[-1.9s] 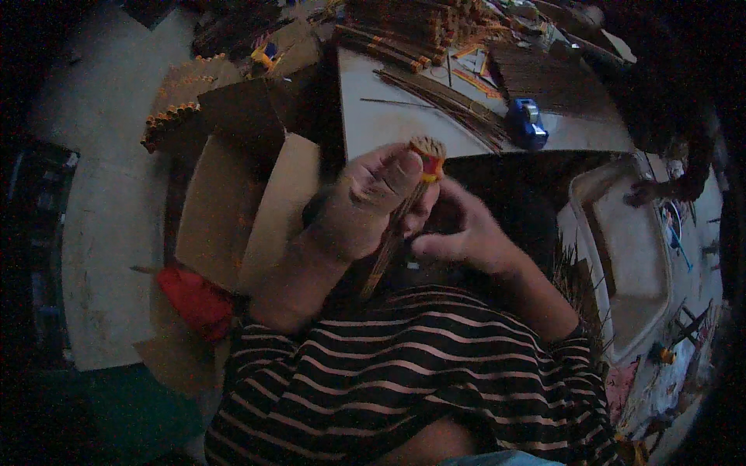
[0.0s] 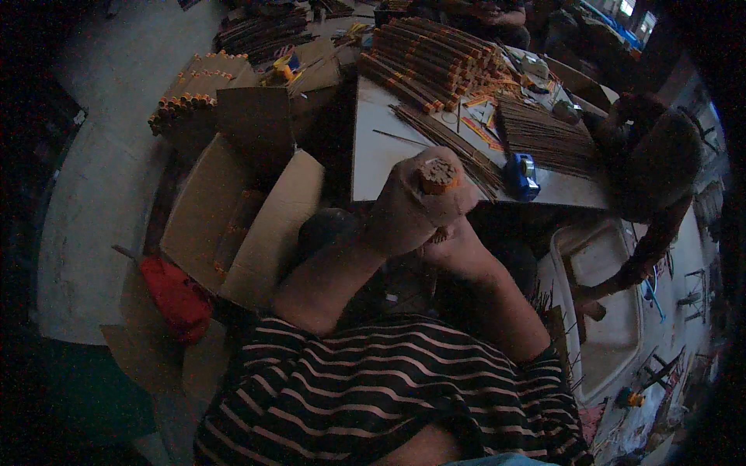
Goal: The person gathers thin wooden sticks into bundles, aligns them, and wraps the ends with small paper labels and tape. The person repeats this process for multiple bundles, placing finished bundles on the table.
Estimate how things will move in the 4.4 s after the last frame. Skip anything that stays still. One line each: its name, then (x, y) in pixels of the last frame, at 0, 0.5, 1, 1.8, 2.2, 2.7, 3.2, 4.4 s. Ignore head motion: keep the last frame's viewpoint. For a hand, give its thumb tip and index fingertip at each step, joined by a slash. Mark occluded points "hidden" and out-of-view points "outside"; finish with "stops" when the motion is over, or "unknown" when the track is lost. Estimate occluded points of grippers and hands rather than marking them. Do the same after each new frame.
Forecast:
bundle of thin brown sticks: (438, 216) (442, 220) (443, 221) (395, 271) (399, 265) (392, 261) (385, 260) (389, 264)
red and yellow paper label: (441, 190) (442, 201) (446, 208) (429, 219) (435, 213) (432, 203) (432, 198) (430, 205)
left hand: (471, 189)/(456, 186) (474, 210)/(458, 204) (473, 199)/(453, 192) (445, 254)/(449, 240) (442, 238)/(465, 230) (421, 186)/(439, 209) (421, 187)/(438, 212) (420, 199)/(432, 214)
right hand: (410, 238)/(410, 212) (410, 250)/(409, 221) (401, 234)/(408, 212) (441, 231)/(433, 204) (442, 227)/(438, 201) (436, 208)/(438, 198) (435, 203)/(437, 193) (433, 216)/(428, 190)

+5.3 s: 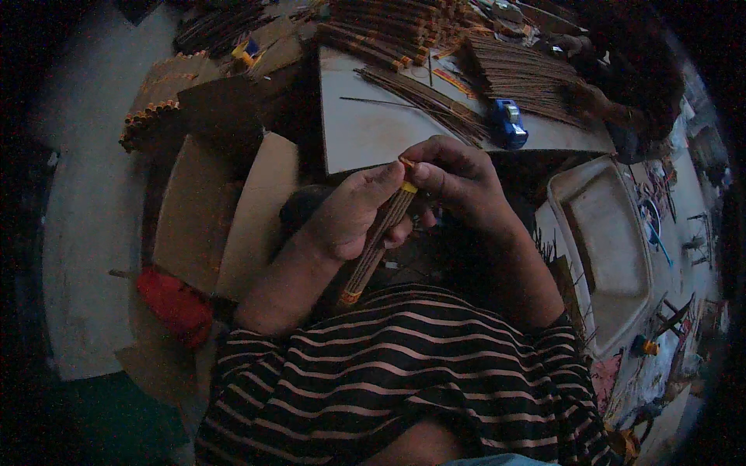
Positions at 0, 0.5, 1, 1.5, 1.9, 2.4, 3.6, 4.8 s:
bundle of thin brown sticks: (378, 239) (350, 179) (365, 166) (369, 164) (368, 167) (359, 160) (353, 269) (345, 276)
red and yellow paper label: (409, 177) (352, 68) (326, 57) (340, 56) (339, 54) (335, 30) (409, 185) (398, 198)
left hand: (391, 154)/(422, 180) (339, 66)/(366, 84) (299, 58)/(344, 65) (307, 52)/(354, 66) (306, 54)/(354, 65) (306, 26)/(355, 51) (382, 163)/(403, 200) (377, 178)/(401, 192)
right hand: (418, 169)/(407, 166) (395, 144)/(388, 124) (347, 202)/(354, 190) (348, 206)/(358, 195) (352, 215)/(352, 199) (415, 79)/(411, 48) (407, 187)/(398, 158) (403, 219)/(380, 143)

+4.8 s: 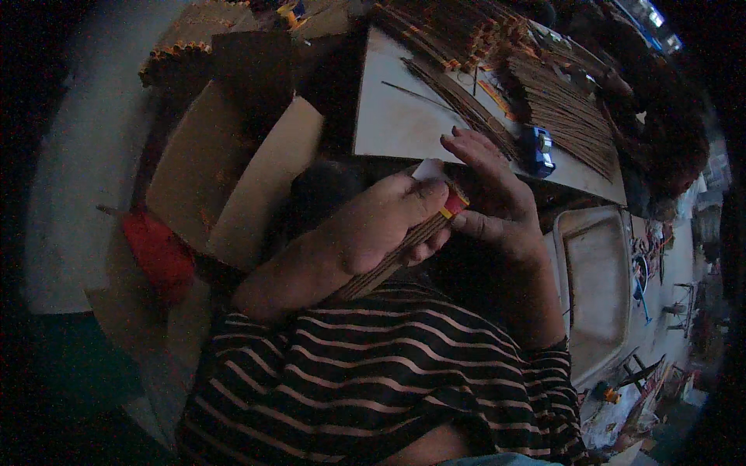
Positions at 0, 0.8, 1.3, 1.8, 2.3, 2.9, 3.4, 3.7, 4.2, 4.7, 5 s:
bundle of thin brown sticks: (390, 259) (418, 272) (399, 267) (392, 256) (406, 242) (411, 252) (403, 264) (401, 273) stops
red and yellow paper label: (452, 204) (457, 250) (444, 233) (435, 215) (435, 207) (439, 218) (444, 231) (432, 228) (448, 248) (454, 264) (455, 266)
left hand: (441, 182)/(451, 197) (454, 234)/(435, 192) (435, 207)/(448, 231) (423, 192)/(429, 206) (424, 193)/(420, 203) (428, 206)/(428, 214) (434, 214)/(441, 239) (441, 226)/(448, 242) (437, 233)/(450, 246) (441, 226)/(451, 249) (449, 233)/(455, 245)
right hand: (453, 222)/(452, 154) (454, 273)/(463, 254) (451, 251)/(449, 246) (439, 228)/(445, 224) (439, 215)/(445, 215) (439, 227)/(433, 209) (448, 241)/(442, 218) (451, 240)/(445, 226) (456, 245)/(449, 237) (461, 255)/(456, 249) (464, 259)/(460, 252)

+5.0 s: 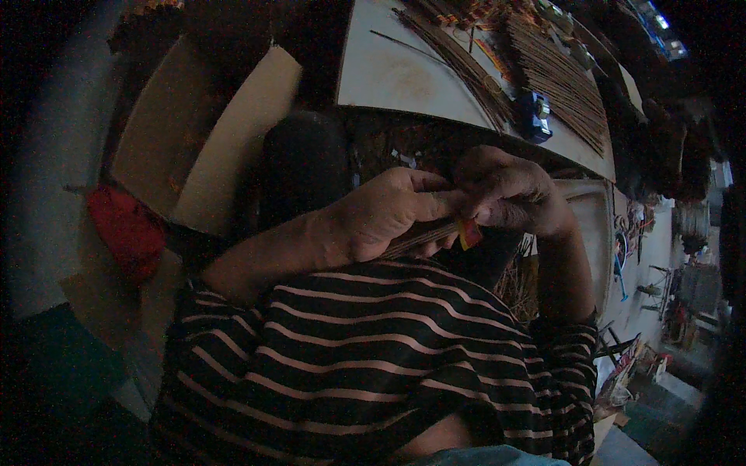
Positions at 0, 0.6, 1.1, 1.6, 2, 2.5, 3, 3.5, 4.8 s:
bundle of thin brown sticks: (410, 241) (399, 214) (386, 217) (400, 218) (436, 208) (494, 130) (496, 122) (488, 122) (470, 167)
red and yellow paper label: (467, 231) (442, 170) (436, 172) (458, 176) (485, 176) (541, 87) (548, 89) (546, 91) (547, 133)
left hand: (461, 194)/(466, 207) (434, 160)/(436, 165) (428, 148)/(438, 163) (453, 164)/(460, 185) (488, 161)/(485, 192) (542, 75)/(535, 92) (551, 79)/(547, 90) (551, 83)/(545, 92) (553, 119)/(546, 141)
right hand: (480, 223)/(474, 215) (441, 185)/(449, 180) (447, 178)/(454, 170) (457, 190)/(459, 164) (481, 190)/(489, 160) (549, 131)/(551, 130) (535, 124)/(531, 134) (544, 146)/(540, 148) (559, 147)/(556, 154)

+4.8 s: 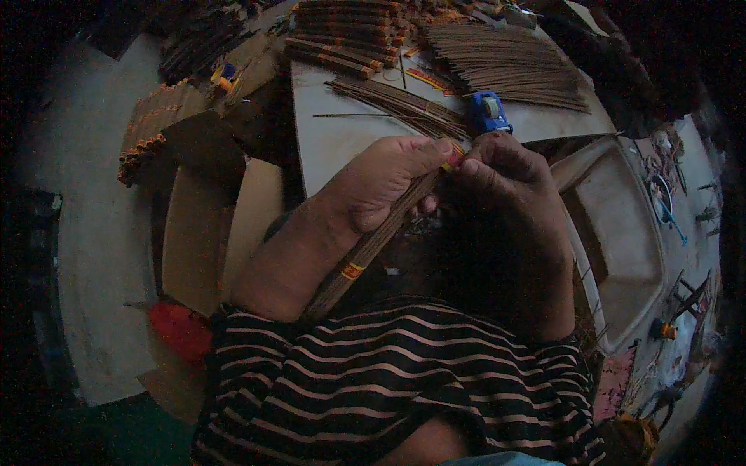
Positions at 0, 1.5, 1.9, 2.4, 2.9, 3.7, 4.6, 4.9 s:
bundle of thin brown sticks: (381, 235) (374, 271) (374, 270) (368, 268) (377, 273) (417, 241) (355, 84) (332, 88)
red and yellow paper label: (452, 157) (427, 187) (426, 196) (415, 188) (426, 184) (425, 187) (283, 27) (227, 40)
left hand: (448, 140)/(459, 163) (404, 166)/(444, 178) (404, 171)/(451, 168) (395, 173)/(426, 167) (410, 171)/(442, 168) (415, 153)/(444, 144) (311, 27)/(315, 20) (262, 39)/(286, 42)
right hand: (468, 165)/(474, 172) (431, 197)/(439, 175) (438, 201)/(429, 183) (447, 181)/(440, 145) (416, 187)/(418, 169) (447, 196)/(432, 166) (502, 125)/(490, 119) (422, 201)/(414, 204)

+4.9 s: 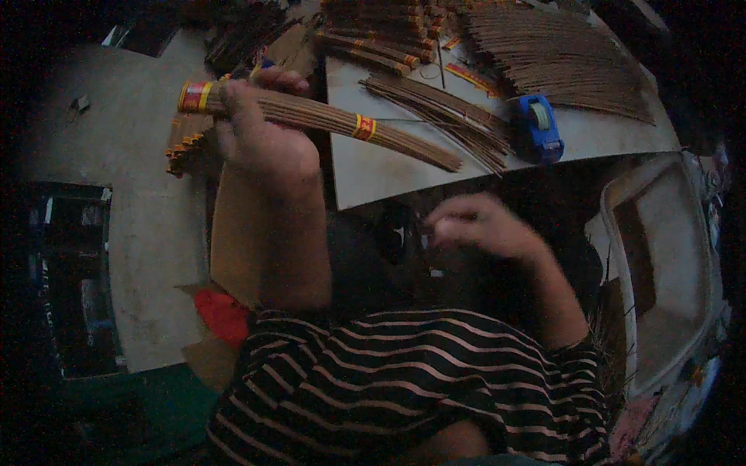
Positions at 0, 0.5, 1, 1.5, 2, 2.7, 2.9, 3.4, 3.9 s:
bundle of thin brown sticks: (321, 119) (540, 151) (415, 196) (417, 191) (430, 194) (436, 187) (439, 187) (356, 215) (351, 260)
left hand: (229, 86)/(262, 78) (422, 211)/(443, 220) (377, 100)/(393, 102) (384, 87)/(385, 91) (419, 112)/(433, 83) (452, 139)/(449, 140) (457, 142)/(450, 147) (389, 174)/(375, 187) (399, 234)/(381, 240)
right hand: (438, 231)/(433, 229) (478, 179)/(478, 168) (408, 234)/(415, 235) (406, 222)/(415, 213) (409, 217)/(413, 205) (418, 211)/(421, 182) (418, 213)/(420, 180) (400, 255)/(390, 211) (482, 115)/(481, 107)

